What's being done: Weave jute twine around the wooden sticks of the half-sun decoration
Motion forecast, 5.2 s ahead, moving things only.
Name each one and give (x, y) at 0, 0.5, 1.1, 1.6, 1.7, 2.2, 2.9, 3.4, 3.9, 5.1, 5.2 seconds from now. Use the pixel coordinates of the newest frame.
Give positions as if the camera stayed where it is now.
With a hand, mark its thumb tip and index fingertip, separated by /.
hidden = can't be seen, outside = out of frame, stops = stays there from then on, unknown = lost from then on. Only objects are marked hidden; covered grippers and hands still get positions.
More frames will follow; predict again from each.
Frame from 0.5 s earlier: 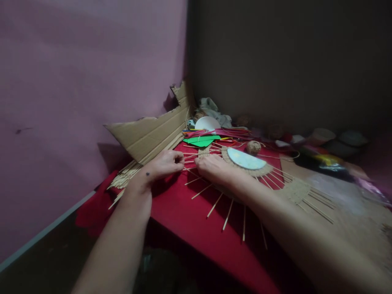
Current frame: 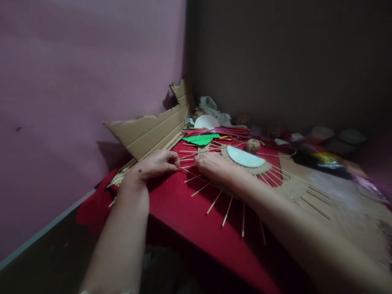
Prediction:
jute twine strand: (187, 171) (187, 164) (201, 169) (204, 165) (204, 163) (195, 161) (188, 167) (187, 179) (186, 180) (196, 159) (195, 159)
left hand: (179, 170)/(178, 169) (183, 158)/(182, 160) (201, 167)/(198, 171) (203, 169)/(200, 172) (201, 166)/(200, 168) (185, 153)/(192, 153) (181, 163)/(184, 165) (180, 179)/(176, 182) (178, 177)/(174, 182) (194, 158)/(192, 161) (193, 158)/(192, 161)
right hand: (200, 162)/(198, 165) (201, 163)/(199, 166) (209, 184)/(210, 191) (217, 189)/(214, 191) (217, 190)/(213, 189) (215, 188)/(210, 187) (196, 172)/(194, 174) (198, 171)/(195, 173) (197, 170)/(195, 172) (200, 167)/(196, 167) (199, 168)/(194, 167)

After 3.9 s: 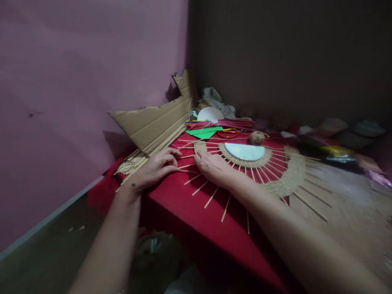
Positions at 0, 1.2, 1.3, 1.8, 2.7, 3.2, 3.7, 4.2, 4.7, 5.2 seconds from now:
jute twine strand: (187, 171) (198, 151) (197, 151) (190, 151) (185, 153) (186, 152) (186, 153) (198, 143) (188, 144) (191, 142)
left hand: (179, 167)/(176, 171) (196, 149)/(194, 153) (195, 150)/(194, 153) (187, 147)/(186, 149) (177, 150)/(178, 150) (177, 149)/(177, 149) (175, 148)/(178, 151) (195, 137)/(196, 139) (179, 135)/(181, 135) (188, 130)/(187, 130)

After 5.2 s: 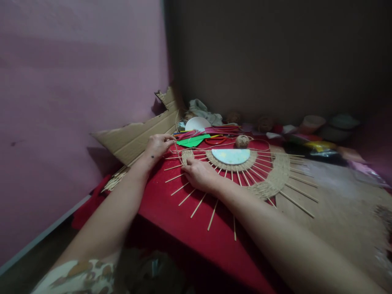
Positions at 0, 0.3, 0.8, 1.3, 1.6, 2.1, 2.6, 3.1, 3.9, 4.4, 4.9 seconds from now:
jute twine strand: (178, 153) (179, 151) (176, 157) (176, 153) (180, 153) (178, 152) (180, 155) (187, 158) (190, 155) (191, 156) (185, 156)
left hand: (175, 142)/(175, 141) (178, 139)/(180, 137) (176, 146)/(180, 145) (174, 142)/(176, 139) (174, 146)/(175, 147) (168, 151)/(174, 149) (179, 154)/(183, 144) (190, 155)/(195, 146) (182, 145)/(187, 131) (182, 150)/(182, 152) (182, 150)/(183, 149)
right hand: (185, 172)/(185, 175) (185, 172)/(185, 175) (184, 172)/(186, 175) (185, 172)/(186, 175) (185, 172)/(186, 175) (185, 171)/(186, 176) (184, 171)/(185, 175) (187, 165)/(184, 164) (198, 149)/(199, 148) (196, 150)/(196, 153) (187, 158)/(189, 164)

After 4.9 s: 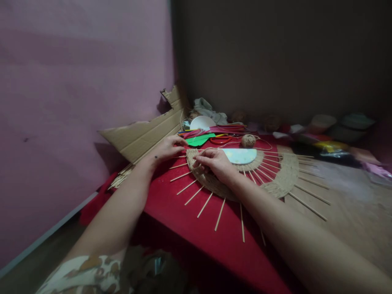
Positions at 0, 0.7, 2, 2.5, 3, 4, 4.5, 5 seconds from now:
jute twine strand: (190, 154) (190, 165) (176, 173) (178, 160) (175, 164) (174, 162) (180, 158) (195, 174)
left hand: (187, 149)/(188, 148) (187, 168)/(184, 171) (169, 173)/(173, 174) (169, 173)/(170, 179) (169, 173)/(172, 177) (167, 171)/(169, 175) (180, 173)/(180, 175) (178, 154)/(183, 152)
right hand: (193, 157)/(195, 163) (192, 159)/(192, 166) (182, 179)/(184, 185) (213, 150)/(212, 147) (180, 164)/(182, 165) (184, 161)/(184, 164) (187, 162)/(188, 166) (208, 175)/(210, 180)

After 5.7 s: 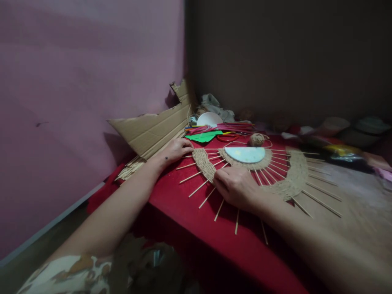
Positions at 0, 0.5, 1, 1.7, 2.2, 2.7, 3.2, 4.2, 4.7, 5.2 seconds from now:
jute twine strand: (202, 171) (202, 171) (200, 180) (195, 190) (194, 190) (210, 185) (215, 189) (227, 197) (227, 203) (225, 212)
left hand: (195, 150)/(193, 152) (195, 156)/(196, 156) (195, 180)/(201, 181) (196, 190)/(200, 185) (191, 193)/(199, 186) (193, 192)/(203, 181) (194, 189)/(201, 178) (213, 193)/(223, 189) (215, 201)/(223, 198) (215, 203)/(223, 201)
right hand: (215, 177)/(218, 183) (215, 185)/(216, 189) (211, 193)/(209, 197) (197, 205)/(195, 205) (196, 207)/(201, 201) (221, 186)/(220, 192) (231, 191)/(234, 199) (237, 203)/(238, 208) (242, 215)/(234, 218) (235, 222)/(226, 230)

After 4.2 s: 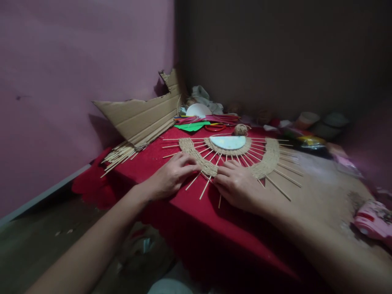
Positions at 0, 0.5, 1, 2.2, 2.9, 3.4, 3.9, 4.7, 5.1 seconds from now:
jute twine strand: (207, 177) (207, 182) (204, 189) (223, 137) (275, 96) (212, 169) (211, 178) (245, 165) (247, 164)
left hand: (194, 173)/(204, 170) (196, 180)/(204, 179) (196, 182)/(204, 181) (192, 177)/(204, 177) (192, 177)/(204, 176) (193, 177)/(205, 178) (205, 175)/(204, 176) (209, 183)/(204, 179) (207, 178)/(206, 181)
right hand: (216, 181)/(217, 187) (218, 191)/(212, 195) (212, 197)/(204, 204) (221, 98)/(217, 105) (299, 43)/(309, 14) (218, 162)/(214, 160) (216, 175)/(217, 180) (207, 208)/(207, 215) (212, 211)/(209, 216)

